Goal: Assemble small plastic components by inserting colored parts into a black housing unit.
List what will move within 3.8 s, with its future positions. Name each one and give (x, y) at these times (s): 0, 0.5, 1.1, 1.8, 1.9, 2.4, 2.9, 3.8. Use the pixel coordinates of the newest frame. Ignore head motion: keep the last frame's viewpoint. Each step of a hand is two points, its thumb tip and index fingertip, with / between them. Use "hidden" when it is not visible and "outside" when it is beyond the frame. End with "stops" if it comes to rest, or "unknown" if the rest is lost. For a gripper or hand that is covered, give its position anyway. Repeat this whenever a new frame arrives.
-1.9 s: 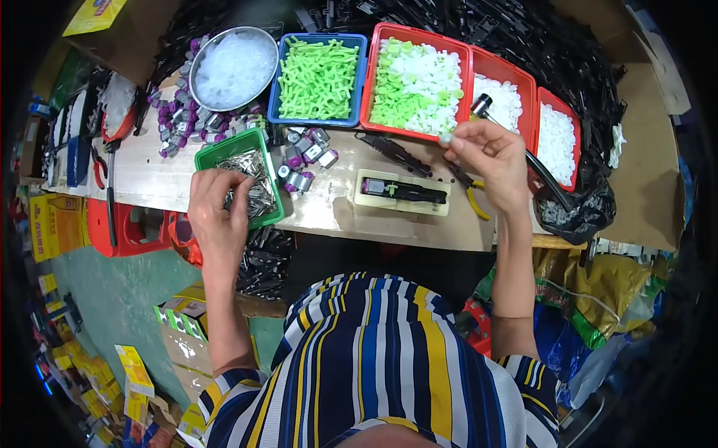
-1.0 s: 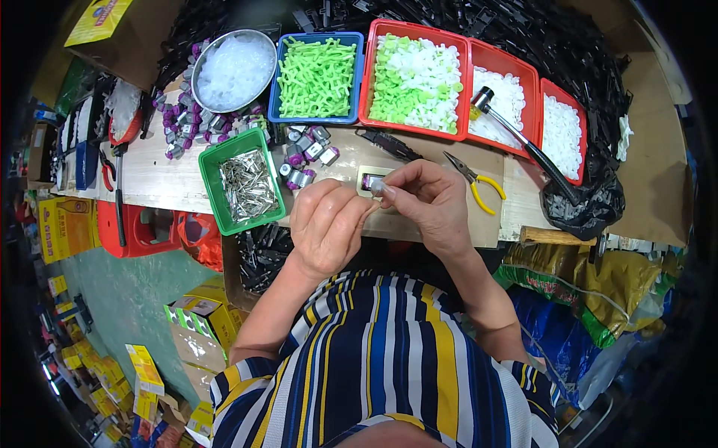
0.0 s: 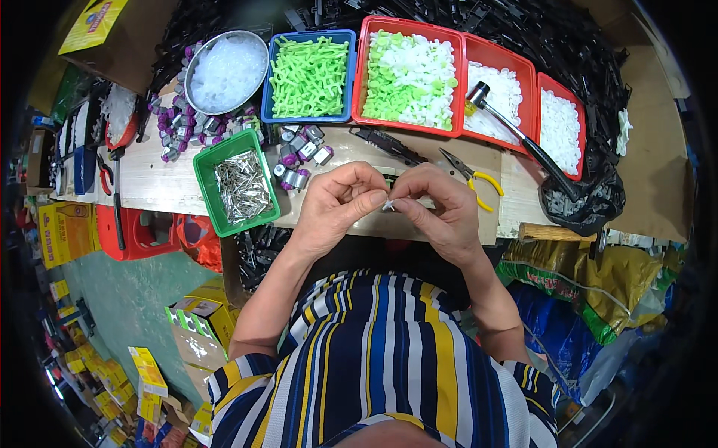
small translucent gear: (388, 205) (396, 198) (397, 188) hidden hidden hidden hidden hidden
left hand: (384, 197)/(382, 193) (397, 215)/(387, 180) (391, 220)/(396, 202) (386, 215)/(396, 197) (384, 217)/(395, 196) (381, 215)/(397, 195) (380, 218)/(394, 196) (359, 211)/(369, 191)
right hand: (394, 206)/(393, 197) (398, 201)/(401, 193) (404, 189)/(405, 184) (406, 192)/(406, 186) (406, 192)/(405, 186) (408, 194)/(406, 175) (409, 195)/(402, 177) (417, 195)/(416, 177)

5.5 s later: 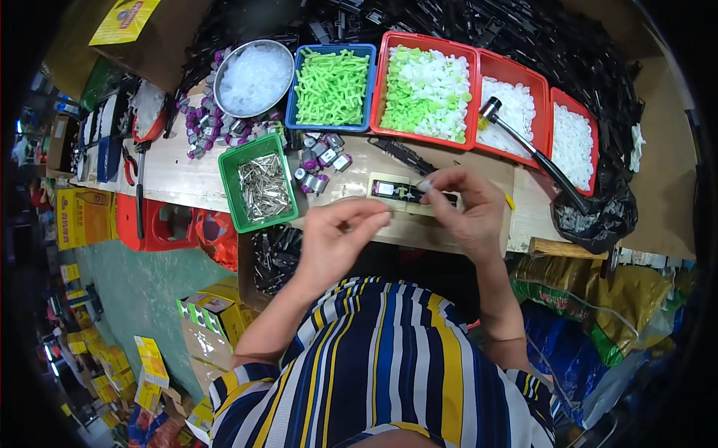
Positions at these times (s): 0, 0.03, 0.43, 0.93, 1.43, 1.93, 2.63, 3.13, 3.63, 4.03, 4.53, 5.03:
small white gear: (424, 186) (421, 190) (410, 202) (409, 209) (408, 222) (411, 220) (419, 199) (416, 197) (413, 196) hidden hidden hidden
left hand: (374, 215)/(375, 207) (382, 215)/(384, 208) (403, 214)/(407, 213) (404, 221)/(406, 213) (411, 236)/(413, 210) (412, 233)/(412, 209) (403, 223)/(401, 192) (405, 228)/(411, 207) (407, 224)/(413, 202) (404, 220)/(411, 201) (402, 217)/(408, 204) (391, 218)/(398, 199)
right hand: (435, 191)/(437, 182) (430, 195)/(434, 186) (417, 213)/(420, 206) (419, 219)/(420, 213) (417, 232)/(419, 221) (421, 229)/(421, 218) (427, 209)/(426, 201) (427, 200)/(427, 192) (431, 200)/(425, 188) (428, 209)/(416, 192) (513, 172)/(511, 160) (570, 174)/(571, 169)

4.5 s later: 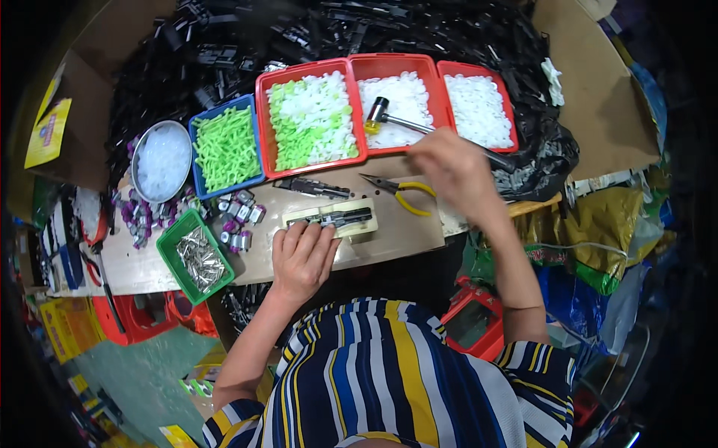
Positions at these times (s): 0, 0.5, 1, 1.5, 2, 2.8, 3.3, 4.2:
left hand: (335, 241)/(333, 229) (322, 246)/(319, 229) (188, 255)/(180, 245) (232, 201)/(226, 191) (256, 158)/(253, 147) (246, 158)/(241, 149) (251, 157)/(245, 150) (240, 155)/(238, 156)
right hand: (426, 162)/(419, 151) (496, 138)/(496, 133) (509, 183)/(512, 177) (518, 172)/(521, 169) (535, 176)/(537, 174) (533, 178)/(536, 172) (532, 180)/(536, 174) (538, 184)/(541, 180)

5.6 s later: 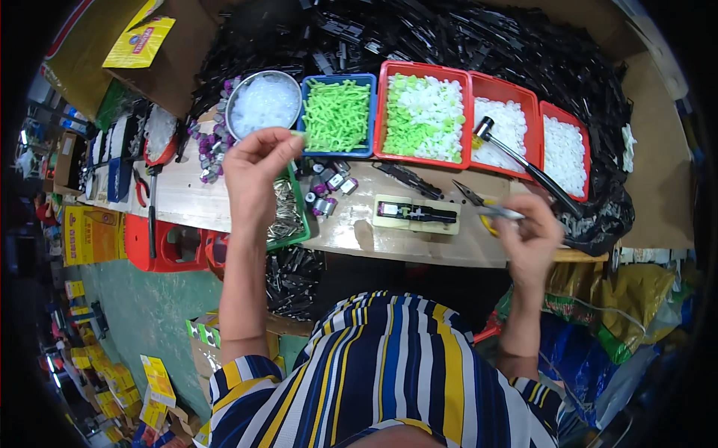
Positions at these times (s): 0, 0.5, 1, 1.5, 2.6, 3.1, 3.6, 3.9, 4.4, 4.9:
green plastic lever: (298, 134) (391, 182) (415, 197) (414, 199) (419, 209) stops
gray plastic plunger: (501, 212) (446, 199) (454, 199) (449, 203) (441, 216) stops
left hand: (297, 140)/(291, 131) (384, 189)/(384, 171) (403, 200)/(402, 185) (404, 202)/(404, 188) (416, 212)/(416, 200) (419, 214)/(420, 199) (416, 219)/(418, 207) (406, 222)/(408, 208) (410, 234)/(415, 220) (410, 235)/(415, 220)
right hand: (501, 218)/(506, 205) (443, 205)/(448, 192) (452, 209)/(458, 192) (448, 213)/(453, 197) (442, 233)/(443, 211) (451, 236)/(453, 214) (451, 239)/(453, 216) (455, 232)/(456, 213) (450, 231)/(451, 213) (452, 233)/(455, 207)

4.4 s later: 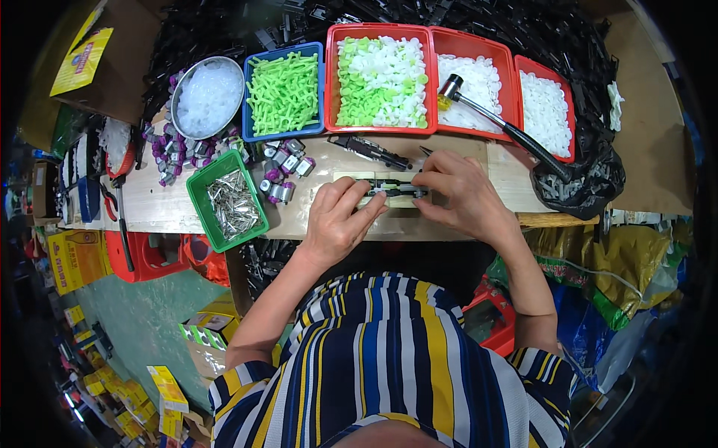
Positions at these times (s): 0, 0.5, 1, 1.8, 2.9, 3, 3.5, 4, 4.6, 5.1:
black plastic housing cover: (370, 151) (370, 151) (370, 151) (370, 151) (422, 157) (443, 166) (440, 161) (440, 161) (439, 166) (443, 166)
left hand: (379, 210)/(382, 195) (379, 211)/(382, 195) (386, 207)/(391, 187) (371, 206)/(375, 188) (370, 190)/(374, 175) (378, 188)/(383, 173) (390, 191)/(393, 183) (389, 193)/(393, 184) (383, 193)/(386, 180) (368, 195)/(361, 159)
right hand: (423, 203)/(421, 184) (426, 205)/(426, 176) (422, 200)/(420, 183) (423, 190)/(418, 173) (459, 165)/(464, 157) (473, 171)/(478, 160) (417, 207)/(419, 185) (419, 203)/(421, 185) (443, 186)/(444, 167) (453, 184)/(458, 172)

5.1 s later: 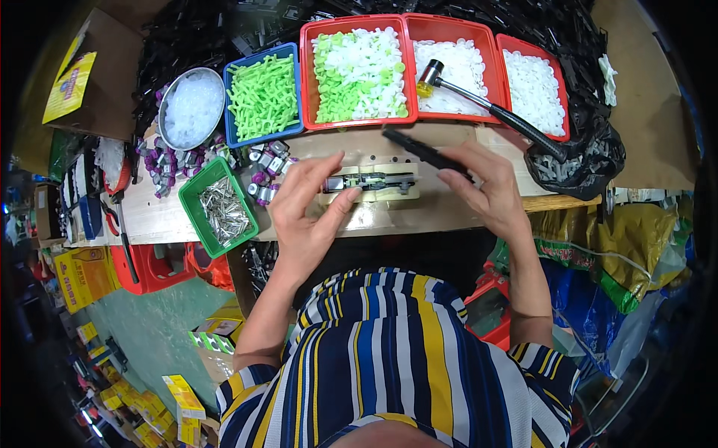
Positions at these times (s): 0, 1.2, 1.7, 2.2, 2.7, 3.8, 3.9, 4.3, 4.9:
black-handled mallet with yellow tip: (491, 108) (491, 108) (491, 108) (492, 108) (467, 185) (447, 196) (452, 188) (456, 178) (415, 181)
black plastic housing cover: (426, 155) (365, 181) (371, 181) (372, 181) (373, 179) (370, 177) (373, 176) (367, 177) (367, 177)
left hand: (353, 190)/(341, 155) (296, 195)/(285, 175) (355, 202)/(350, 182) (376, 202)/(373, 183) (375, 200)/(373, 183) (375, 199)/(372, 182) (375, 199)/(372, 181) (387, 220)/(389, 193) (386, 221)/(387, 200)
right hand: (440, 172)/(445, 159) (381, 193)/(381, 168) (380, 194)/(381, 169) (505, 128)/(502, 99) (487, 205)/(488, 183) (470, 215)/(462, 189) (474, 210)/(468, 184) (470, 206)/(464, 173) (450, 201)/(432, 170)

